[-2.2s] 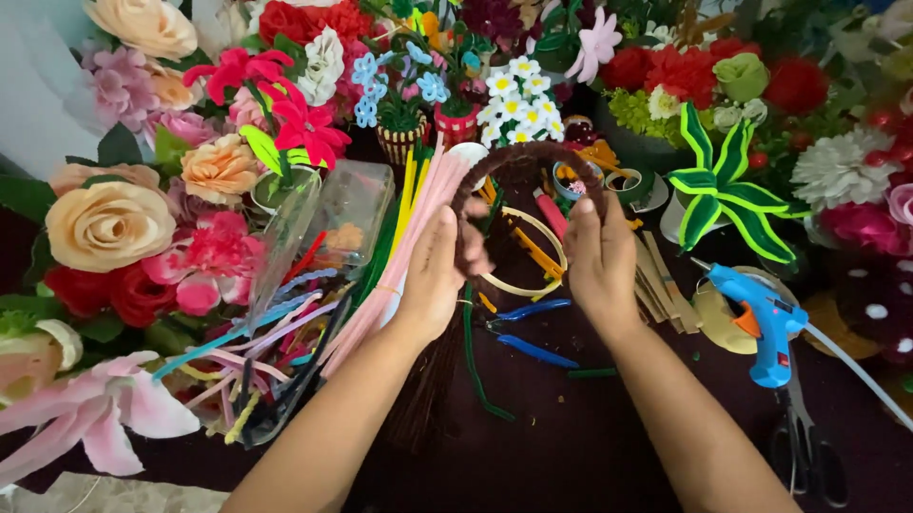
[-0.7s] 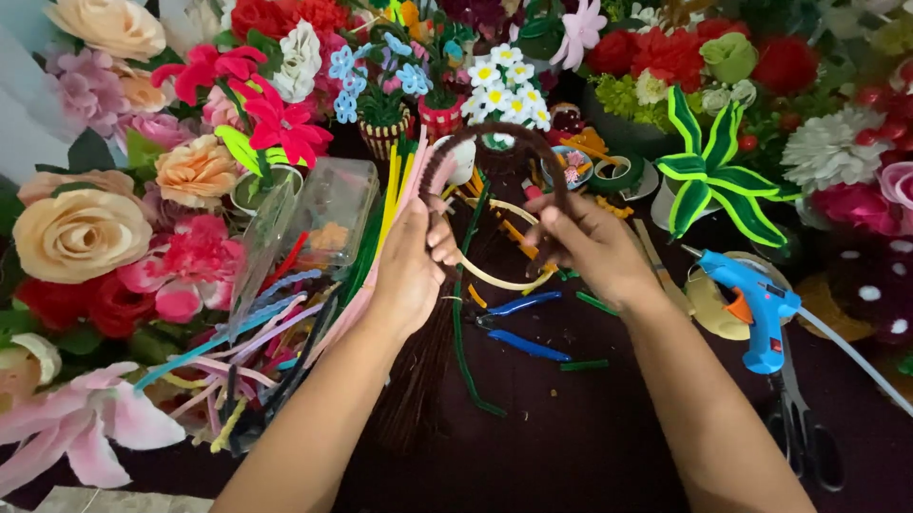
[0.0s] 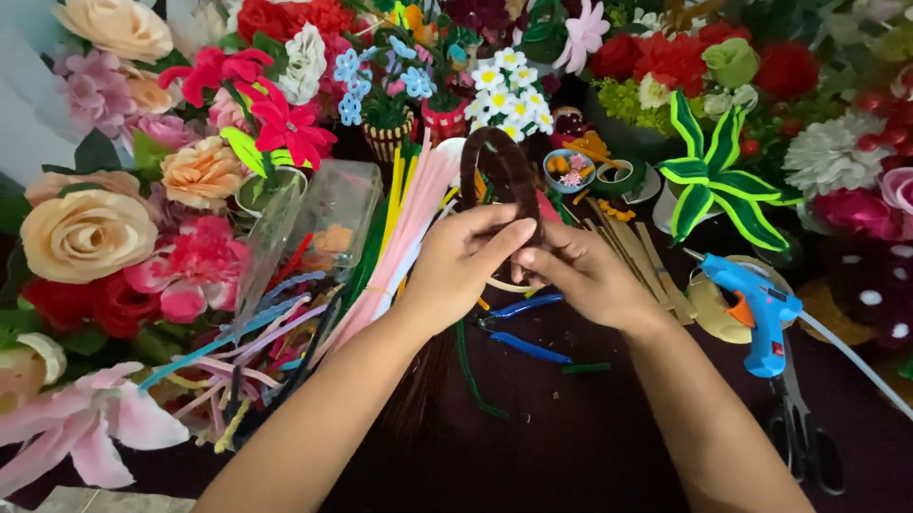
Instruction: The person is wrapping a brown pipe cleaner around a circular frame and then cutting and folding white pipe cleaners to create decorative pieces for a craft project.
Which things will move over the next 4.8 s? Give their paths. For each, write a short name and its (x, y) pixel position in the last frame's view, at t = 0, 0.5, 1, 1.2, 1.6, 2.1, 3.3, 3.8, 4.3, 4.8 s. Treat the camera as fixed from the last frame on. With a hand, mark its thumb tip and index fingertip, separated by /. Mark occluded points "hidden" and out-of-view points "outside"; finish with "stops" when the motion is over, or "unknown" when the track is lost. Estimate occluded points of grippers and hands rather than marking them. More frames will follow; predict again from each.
brown pipe-cleaner-wrapped headband: (502, 157) (452, 168) (465, 196) (460, 192) (469, 183) (473, 163) (479, 187) (480, 188) (485, 191) (517, 183)
left hand: (526, 225)/(530, 209) (458, 175)/(462, 182) (463, 198)/(464, 207) (466, 197)/(463, 208) (480, 205)/(483, 201) (449, 195)/(455, 193) (492, 217)/(496, 214) (512, 222)/(514, 219) (503, 226)/(515, 218) (534, 259)/(533, 258)
right hand: (518, 255)/(510, 259) (556, 208)/(555, 234) (517, 236)/(517, 241) (576, 197)/(577, 203) (520, 234)/(522, 234) (563, 217)/(596, 174) (591, 200)/(571, 215) (496, 251)/(513, 231) (605, 191)/(572, 221) (519, 244)/(527, 226)

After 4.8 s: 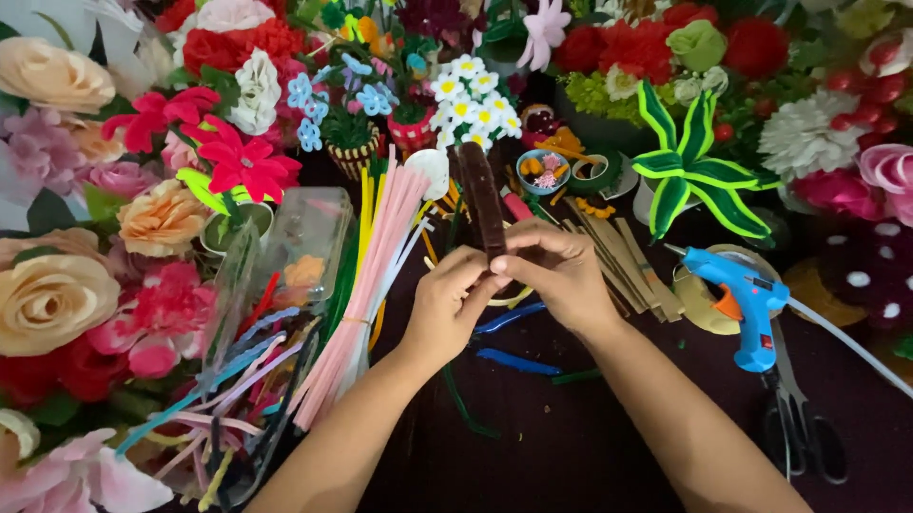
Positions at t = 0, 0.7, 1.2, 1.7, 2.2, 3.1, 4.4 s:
brown pipe-cleaner-wrapped headband: (482, 200) (514, 169) (493, 164) (513, 143) (503, 195) (487, 213) (487, 217)
left hand: (508, 276)/(507, 274) (514, 282)/(513, 281) (499, 271)/(497, 283) (470, 247)/(420, 204) (438, 228)/(470, 229) (457, 227)/(461, 203) (455, 235)/(456, 223)
right hand: (490, 262)/(496, 243) (523, 237)/(548, 204) (641, 152)/(648, 183) (595, 176)/(574, 144) (665, 150)/(618, 154) (505, 219)/(503, 198) (523, 223)/(516, 205)

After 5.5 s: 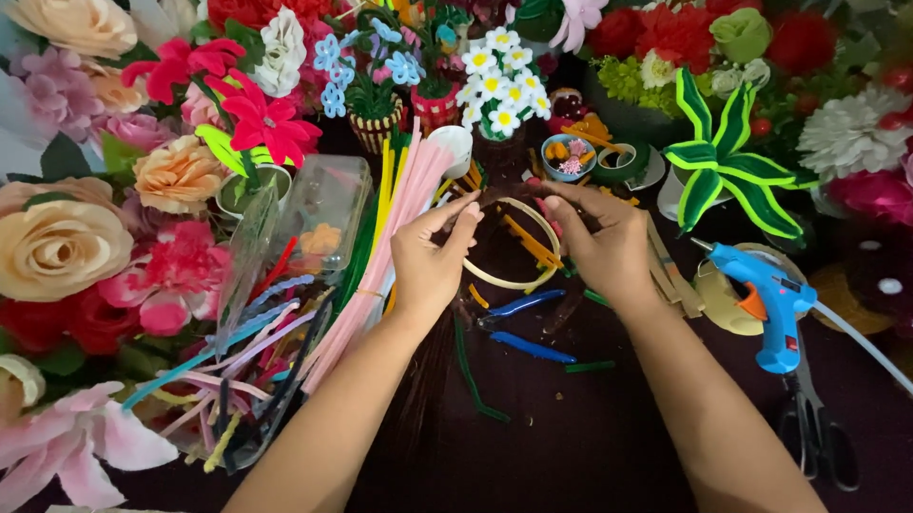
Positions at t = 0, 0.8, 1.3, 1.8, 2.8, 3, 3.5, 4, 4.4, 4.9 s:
blue-handled cutting pliers: (511, 322) (507, 329) (514, 321) (528, 301) (535, 196) stops
left hand: (470, 210)/(473, 189) (464, 204)/(471, 181) (462, 204)/(464, 178) (451, 199)/(456, 179) (476, 213)/(475, 183) (475, 211)/(474, 183) (475, 215)/(476, 183) (477, 216)/(477, 187) stops
right hand: (555, 201)/(549, 185) (535, 365)/(518, 300) (528, 347)/(522, 300) (540, 330)/(507, 271) (541, 221)/(532, 162) (537, 215)/(526, 160) (551, 210)/(520, 165) (550, 233)/(520, 169) (550, 226)/(522, 173) (553, 220)/(523, 170)

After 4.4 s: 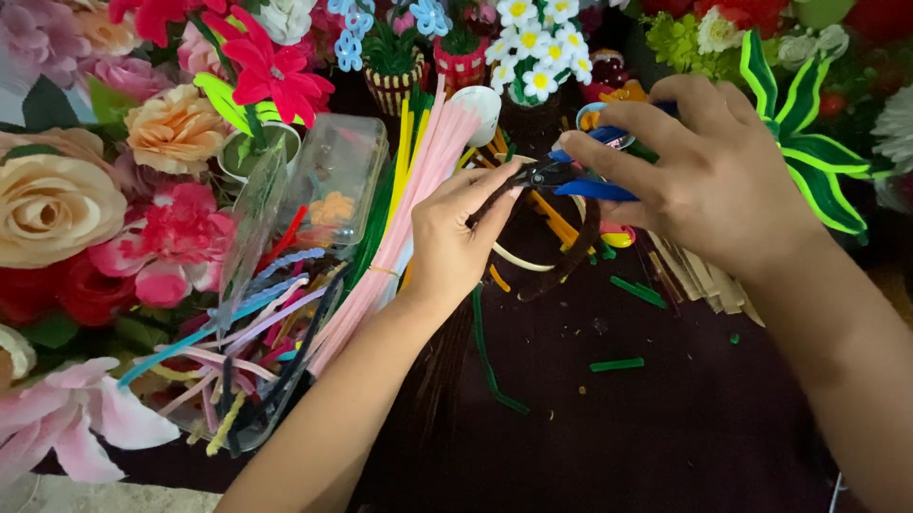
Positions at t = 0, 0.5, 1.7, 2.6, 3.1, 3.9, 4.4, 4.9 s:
brown pipe-cleaner-wrapped headband: (548, 171) (549, 177) (543, 136) (539, 121) (549, 130) (576, 137) (551, 85) (562, 92)
blue-handled cutting pliers: (581, 168) (579, 167) (555, 349) (541, 357) stops
left hand: (513, 196)/(517, 159) (511, 195)/(520, 163) (475, 165)/(479, 142) (468, 154)/(477, 138) (486, 165)/(510, 172) (541, 216)/(557, 202) (538, 199)/(547, 170) (536, 202)/(541, 174)
right hand: (594, 207)/(572, 144) (597, 200)/(571, 141) (555, 387)/(541, 315) (586, 152)/(596, 139) (611, 147)/(612, 126) (631, 140)/(635, 114) (548, 197)/(546, 193) (552, 202)/(547, 200)

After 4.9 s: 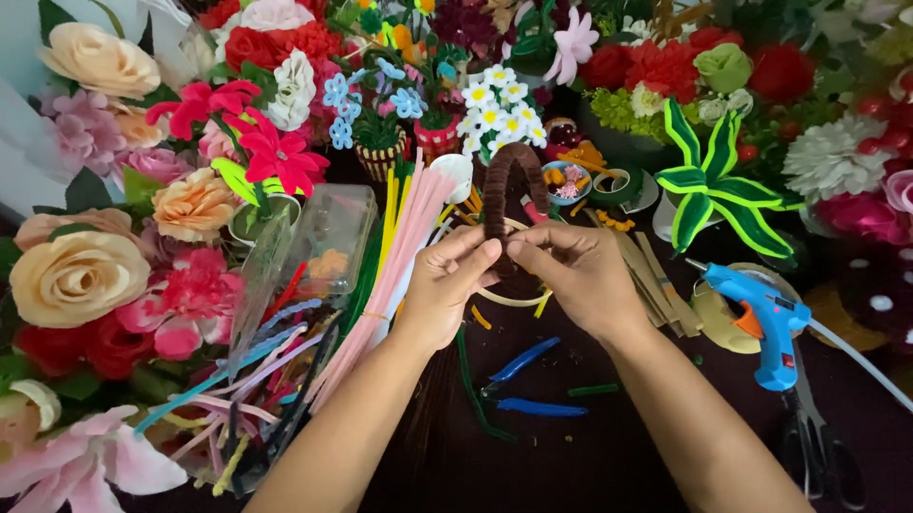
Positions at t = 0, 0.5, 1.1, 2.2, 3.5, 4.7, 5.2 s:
brown pipe-cleaner-wrapped headband: (506, 161) (509, 164) (508, 174) (511, 179) (545, 175) (526, 178) (514, 242)
left hand: (497, 248)/(501, 225) (497, 251)/(501, 229) (502, 249)/(504, 224) (506, 252)/(504, 227) (504, 252)/(517, 225) (470, 240)/(495, 220) (451, 239)/(451, 209)
right hand: (506, 247)/(502, 246) (510, 251)/(507, 251) (506, 250)/(508, 250) (508, 254)/(512, 260) (508, 257)/(511, 243) (551, 218)/(567, 175) (554, 253)/(541, 234)

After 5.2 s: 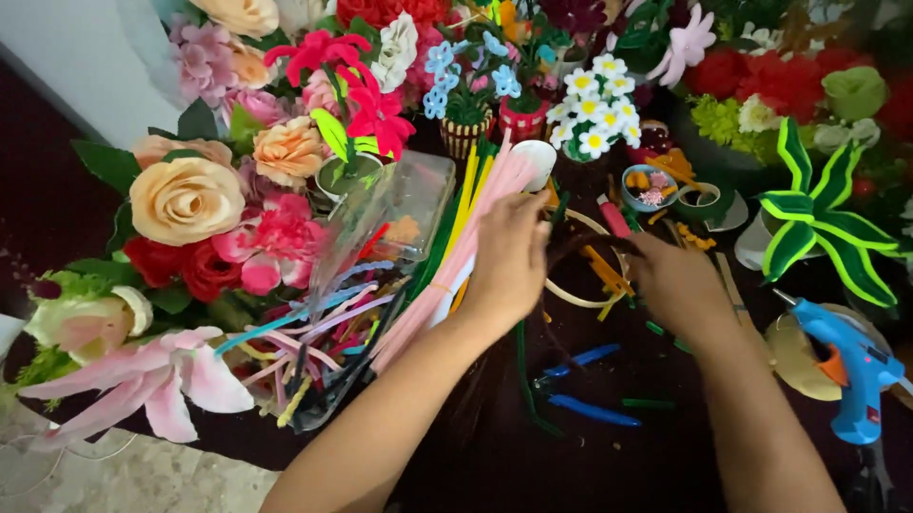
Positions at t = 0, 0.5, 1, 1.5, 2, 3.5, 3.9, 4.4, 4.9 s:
brown pipe-cleaner-wrapped headband: (592, 242) (551, 319) stops
white pipe cleaner: hidden (505, 231) (493, 227) (598, 57) (568, 163) (563, 234) (529, 199) (556, 190) (556, 186)
bundle of pink and white pipe cleaners: (454, 256) (467, 246) (463, 245) (464, 241) (530, 241) stops
left hand: (542, 226)/(546, 197) (474, 243)/(491, 230) (463, 250)/(474, 240) (460, 266)/(467, 245) (610, 206)/(602, 188) (559, 212)/(568, 190) (519, 183)/(527, 164) (561, 208)/(578, 207) (578, 227)/(586, 208)
right hand: (638, 260)/(625, 239) (528, 251)/(519, 254) (496, 234)/(505, 237) (773, 95)/(720, 126) (604, 242)/(599, 233) (570, 277)/(564, 284) (568, 276)/(557, 277) (572, 270)/(567, 280) (584, 254)/(576, 262)

